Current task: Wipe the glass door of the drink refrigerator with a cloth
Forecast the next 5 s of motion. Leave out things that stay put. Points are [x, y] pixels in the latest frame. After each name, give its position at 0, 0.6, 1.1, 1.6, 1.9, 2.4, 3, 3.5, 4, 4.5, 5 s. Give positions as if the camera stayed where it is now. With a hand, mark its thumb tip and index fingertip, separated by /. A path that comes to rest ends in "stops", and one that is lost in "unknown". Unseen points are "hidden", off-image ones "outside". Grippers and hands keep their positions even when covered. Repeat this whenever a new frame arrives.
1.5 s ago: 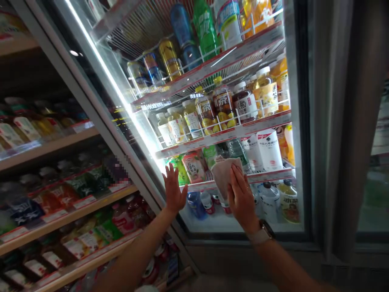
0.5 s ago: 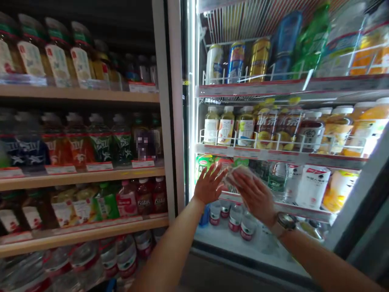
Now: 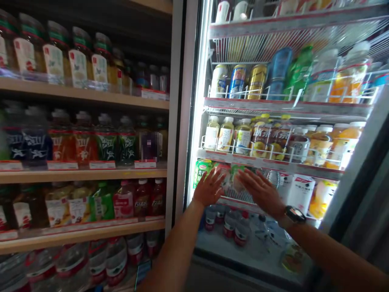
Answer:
pale gray cleaning cloth: [242, 179] [234, 195] [232, 223] [248, 156] [229, 191] [239, 204] [245, 168] [226, 210] [226, 221] [252, 150] [230, 188]
left hand: [220, 189]/[225, 175] [220, 189]/[225, 175] [218, 189]/[224, 175] [219, 189]/[223, 174] [219, 189]/[223, 174] [218, 188]/[224, 174] [218, 188]/[224, 174] [216, 194]/[219, 181] [216, 199]/[217, 185] [215, 198]/[219, 185] [210, 173]/[207, 159]
right hand: [251, 187]/[236, 179] [239, 205]/[227, 195] [239, 227]/[224, 224] [252, 165]/[244, 153] [238, 200]/[225, 195] [248, 211]/[235, 207] [255, 178]/[242, 169] [234, 218]/[221, 212] [234, 227]/[222, 224] [260, 158]/[250, 144] [238, 195]/[224, 187]

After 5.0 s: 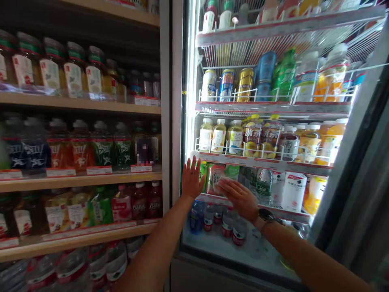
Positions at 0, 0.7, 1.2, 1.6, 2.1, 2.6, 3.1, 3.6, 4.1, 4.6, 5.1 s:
pale gray cleaning cloth: [223, 187] [214, 158] [204, 207] [224, 164] [207, 211] [251, 166] [263, 195] [294, 203] [324, 210] [251, 192] [310, 209]
left hand: [204, 174]/[200, 161] [201, 183]/[198, 170] [198, 197]/[196, 185] [199, 197]/[196, 185] [199, 198]/[196, 185] [199, 197]/[195, 184] [198, 196]/[193, 182] [198, 195]/[195, 183] [229, 197]/[227, 184] stops
right hand: [231, 194]/[217, 187] [219, 170]/[209, 157] [213, 216]/[200, 209] [229, 177]/[219, 164] [214, 219]/[203, 213] [257, 177]/[247, 166] [264, 205]/[260, 194] [290, 215]/[293, 202] [310, 217]/[326, 206] [245, 206]/[250, 192] [300, 219]/[313, 206]

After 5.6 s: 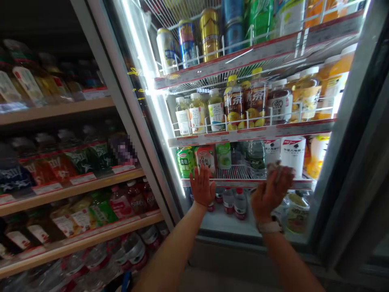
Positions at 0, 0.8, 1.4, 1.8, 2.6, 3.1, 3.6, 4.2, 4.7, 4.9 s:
pale gray cleaning cloth: [277, 171] [302, 180] [255, 176] [217, 180] [319, 180] [229, 202] [299, 172] [255, 185] [229, 194] [226, 199]
right hand: [261, 184]/[275, 170] [292, 192]/[300, 177] [251, 188]/[256, 175] [217, 190]/[214, 178] [310, 193]/[320, 175] [238, 211]/[225, 204] [293, 187]/[295, 171] [260, 196]/[249, 186] [238, 201]/[226, 194] [238, 203]/[227, 196]

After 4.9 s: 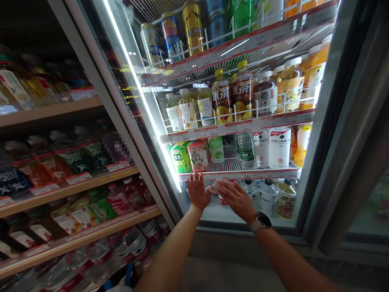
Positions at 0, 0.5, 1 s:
pale gray cleaning cloth: [216, 190] [231, 179] [280, 165]
right hand: [228, 193]/[216, 187] [240, 189]/[230, 180] [279, 179]/[278, 164]

